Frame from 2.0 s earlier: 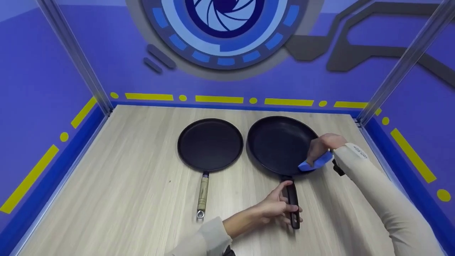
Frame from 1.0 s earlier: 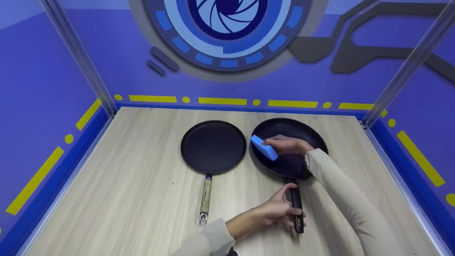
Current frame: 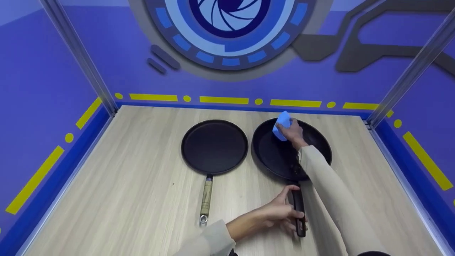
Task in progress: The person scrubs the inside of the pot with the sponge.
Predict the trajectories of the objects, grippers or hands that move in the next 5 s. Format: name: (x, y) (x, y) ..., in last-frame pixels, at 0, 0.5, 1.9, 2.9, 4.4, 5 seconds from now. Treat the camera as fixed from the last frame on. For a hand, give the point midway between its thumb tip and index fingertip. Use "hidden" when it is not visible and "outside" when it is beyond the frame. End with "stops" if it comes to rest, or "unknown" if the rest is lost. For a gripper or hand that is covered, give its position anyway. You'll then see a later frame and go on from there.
blue sponge: (282, 126) (273, 138) (306, 147) (273, 141) (300, 140) (286, 141)
right hand: (287, 124) (273, 138) (307, 150) (272, 144) (299, 144) (285, 146)

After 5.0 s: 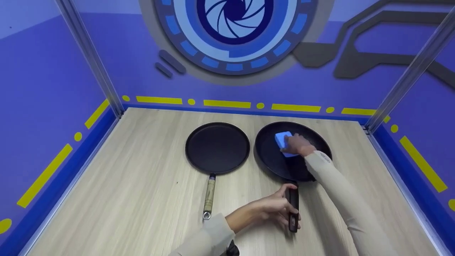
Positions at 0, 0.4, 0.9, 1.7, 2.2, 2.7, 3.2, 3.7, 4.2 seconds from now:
blue sponge: (287, 144) (272, 154) (292, 143) (281, 149) (277, 163) (300, 148) (303, 161) (272, 158) (295, 145)
right hand: (286, 148) (273, 158) (290, 146) (281, 152) (278, 167) (302, 153) (302, 161) (276, 164) (295, 150)

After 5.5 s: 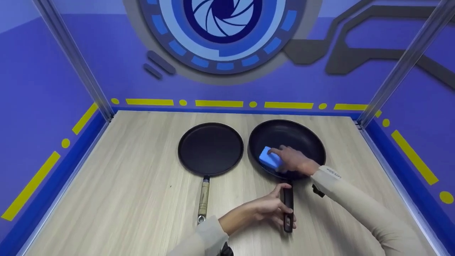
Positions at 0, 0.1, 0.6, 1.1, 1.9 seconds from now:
blue sponge: (272, 159) (274, 155) (297, 148) (286, 163) (287, 158)
right hand: (275, 164) (278, 161) (300, 151) (288, 166) (289, 163)

